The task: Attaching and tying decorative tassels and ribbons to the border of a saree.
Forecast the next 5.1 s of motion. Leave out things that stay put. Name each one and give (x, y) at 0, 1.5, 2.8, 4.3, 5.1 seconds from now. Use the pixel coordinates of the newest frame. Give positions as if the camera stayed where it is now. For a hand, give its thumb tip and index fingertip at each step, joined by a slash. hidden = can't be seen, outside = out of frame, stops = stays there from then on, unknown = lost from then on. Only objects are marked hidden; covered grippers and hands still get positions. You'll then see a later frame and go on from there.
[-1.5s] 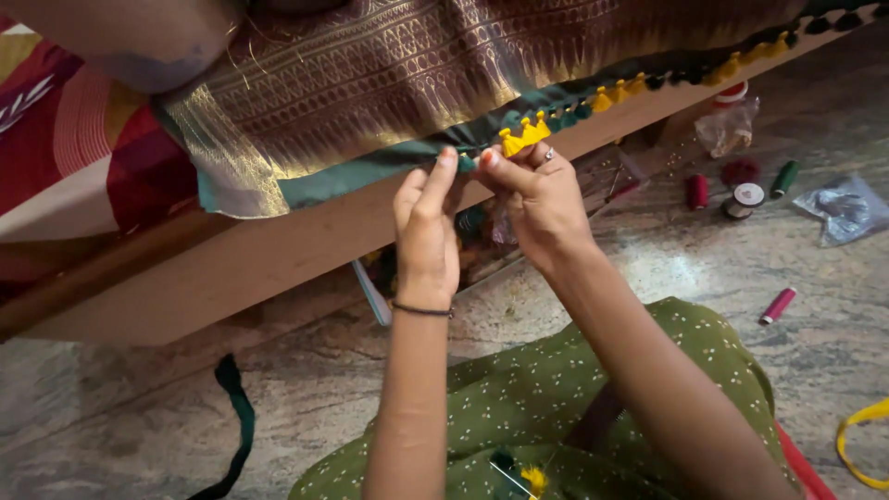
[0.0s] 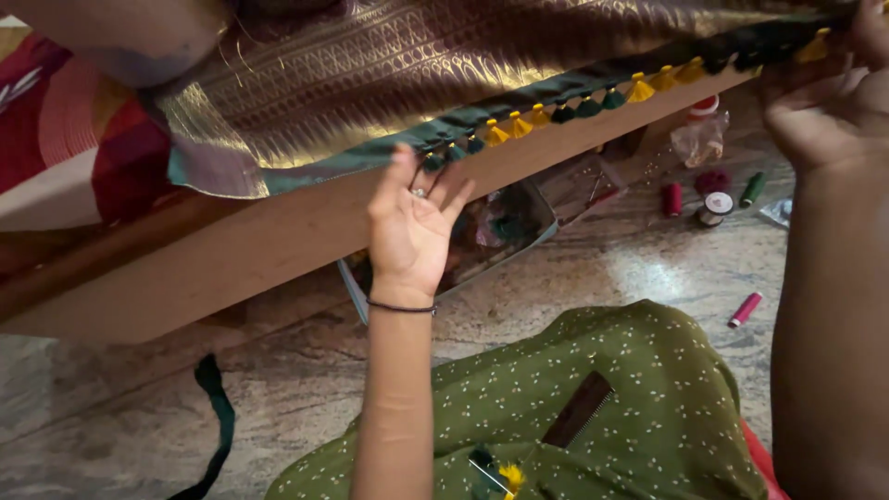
brown and gold saree with tasselled green border: (458, 83) (479, 84) hidden hidden hidden
long bright yellow thread skein: (801, 444) (801, 444) (801, 444) outside (859, 457)
left hand: (390, 159)/(423, 147) (366, 201)/(430, 144) (358, 479)/(355, 458) unknown
right hand: (870, 8)/(847, 9) outside/(873, 28) (533, 446)/(518, 431) (813, 449)/(818, 444) outside

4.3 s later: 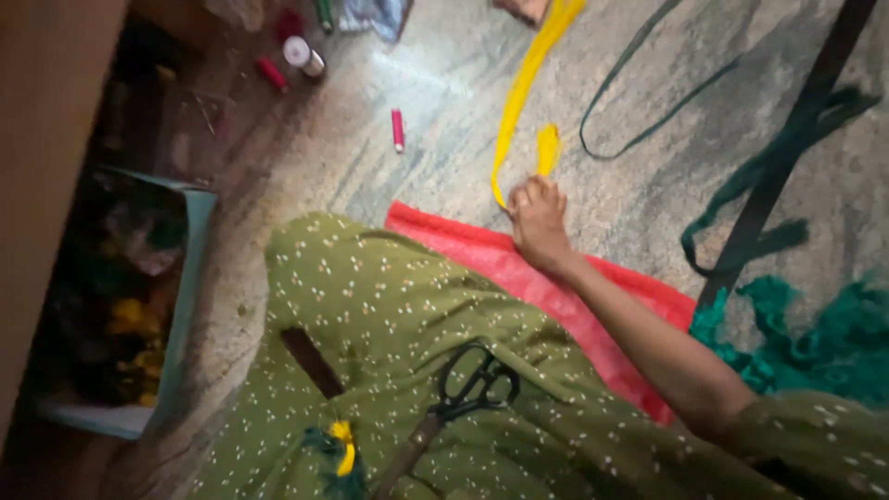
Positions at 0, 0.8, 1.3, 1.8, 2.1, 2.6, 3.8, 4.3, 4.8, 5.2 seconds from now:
long bright yellow thread skein: (515, 104) (435, 261) outside outside outside outside outside outside outside outside
right hand: (513, 213)/(513, 206) (528, 114)/(529, 121) (291, 436)/(291, 432) (275, 421)/(280, 414) (249, 465)/(248, 453) outside/(249, 489) (110, 233)/(111, 231) unknown

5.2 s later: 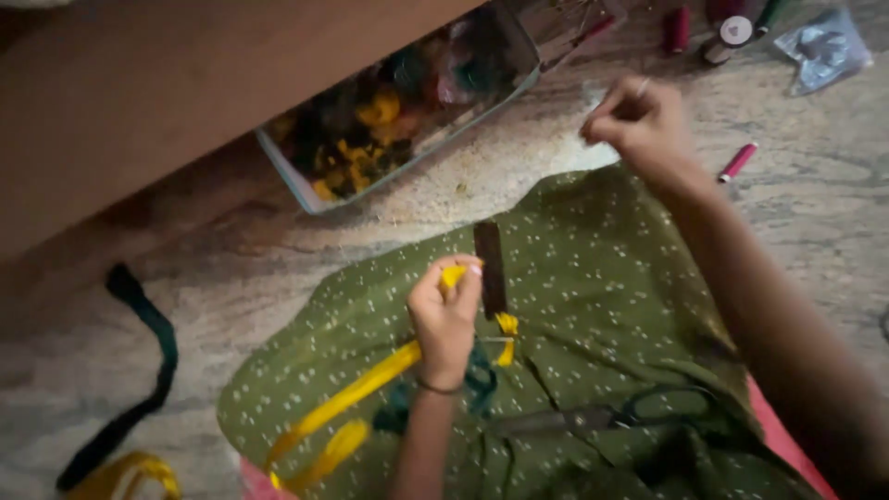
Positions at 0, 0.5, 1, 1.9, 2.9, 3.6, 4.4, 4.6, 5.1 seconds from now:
long bright yellow thread skein: (347, 396) (329, 410) (329, 416) (334, 421) (358, 434) (349, 437) (358, 428) (359, 425) (362, 421)
long steel needle: hidden (493, 278) (514, 316) (521, 319) (494, 329) (503, 334) (506, 353) (506, 358) (508, 368)
left hand: (473, 270)/(476, 265) (452, 300)/(456, 295) (476, 328)/(481, 325) (478, 329)/(479, 322) (459, 323)/(473, 315) (485, 323)/(494, 322) (515, 345)/(508, 301) (517, 353)/(513, 313) (511, 322)/(509, 307)
right hand: (590, 128)/(594, 122) (516, 288)/(499, 263) (531, 314)/(541, 321) (531, 316)/(545, 325) (509, 339)/(505, 339) (504, 333)/(495, 320) (526, 311)/(516, 316) stops

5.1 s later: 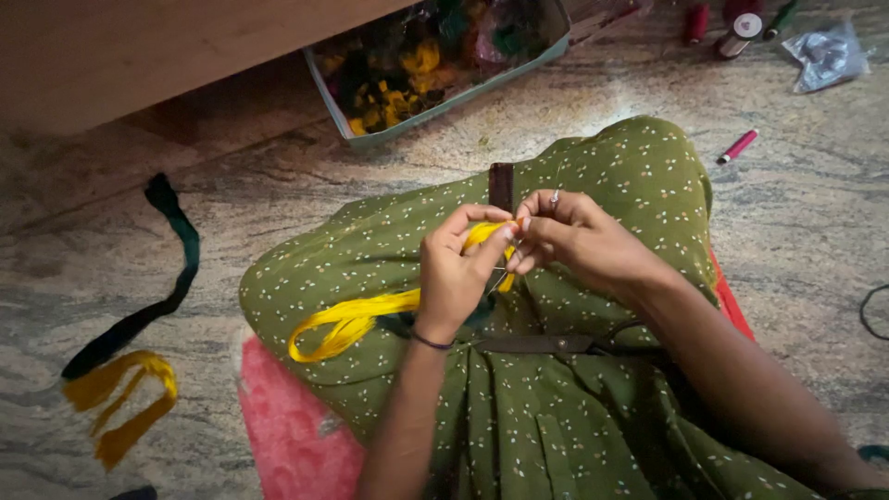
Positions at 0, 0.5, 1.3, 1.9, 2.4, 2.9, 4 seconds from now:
long bright yellow thread skein: (364, 307) (366, 308) (381, 307) (382, 308) (381, 309) (383, 309) (380, 318)
long steel needle: (501, 275) hidden hidden hidden (515, 254) hidden (518, 242)
left hand: (509, 230)/(508, 218) (496, 226)/(502, 225) (508, 235)/(511, 214) (512, 239)/(509, 222) (495, 230)/(499, 238) (472, 221)/(501, 229) (503, 231)/(495, 220)
right hand: (524, 220)/(517, 228) (516, 236)/(507, 213) (530, 223)/(521, 228) (531, 222)/(524, 229) (522, 232)/(509, 223) (522, 233)/(513, 237) (531, 248)/(530, 264)

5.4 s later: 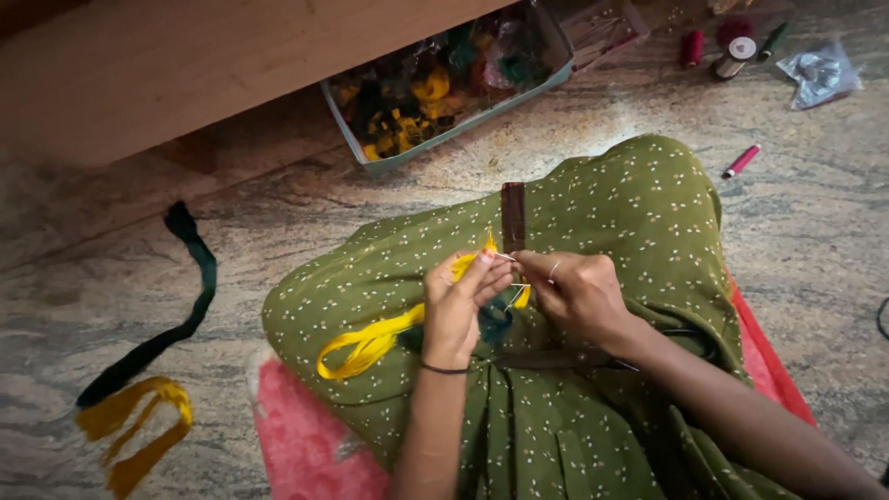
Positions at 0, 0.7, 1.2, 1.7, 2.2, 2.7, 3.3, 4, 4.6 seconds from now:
long bright yellow thread skein: (382, 331) (378, 333) (379, 332) (382, 331) (379, 329) (385, 326) (464, 200) (527, 172) (397, 188)
long steel needle: (508, 257) (507, 257) (509, 247) (515, 240) (505, 254) (505, 243) (529, 134) (515, 115) (300, 111)
left hand: (484, 254)/(492, 256) (490, 251)/(492, 253) (483, 256)/(494, 257) (468, 264)/(463, 256) (470, 253)/(470, 249) (487, 271)/(488, 272) (424, 280)/(438, 285) (502, 127)/(488, 72) (324, 129)/(324, 103)
right hand: (527, 272)/(519, 253) (524, 270)/(513, 252) (525, 261)/(521, 244) (524, 250)/(522, 236) (518, 266)/(514, 249) (517, 249)/(516, 242) (545, 150)/(543, 148) (521, 129)/(526, 115) (541, 203)/(522, 198)

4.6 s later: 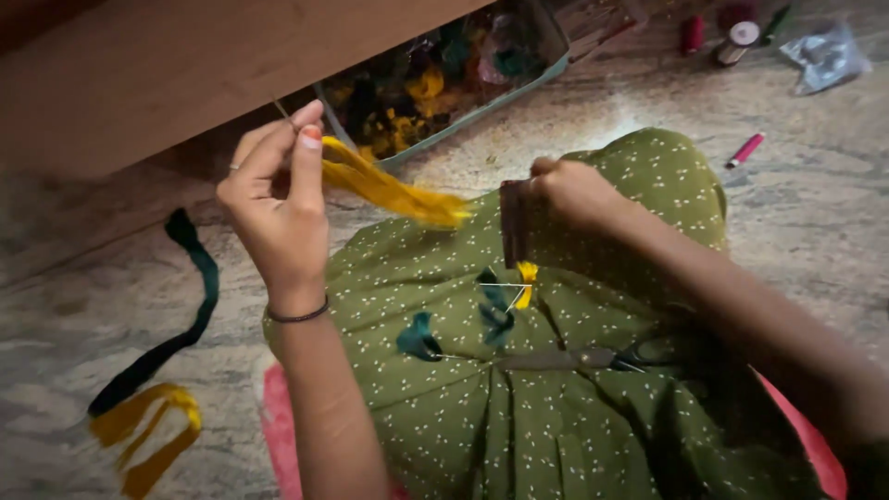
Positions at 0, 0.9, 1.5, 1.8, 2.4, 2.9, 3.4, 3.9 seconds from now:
long bright yellow thread skein: (389, 190) (546, 159) (690, 159) (666, 203) (655, 202) (680, 198) (686, 231) (669, 215)
long steel needle: (288, 115) (561, 22) (588, 143) (597, 185) (611, 248) (634, 228) hidden hidden
dark brown comb: (515, 222) (682, 153) (731, 175) (678, 178) (674, 208) (690, 123) (672, 246) (698, 139)
left hand: (313, 133)/(312, 106) (563, 65)/(571, 43) (660, 225)/(677, 212) (609, 266)/(625, 259) (606, 262)/(623, 252) (623, 245)/(643, 236) (619, 271)/(636, 261) (608, 266)/(621, 250)
right hand: (545, 198)/(525, 193) (726, 199)/(712, 218) (770, 226)/(767, 203) (718, 227)/(713, 198) (712, 189)/(683, 161) (742, 169)/(726, 136) (682, 267)/(684, 258) (725, 191)/(729, 186)

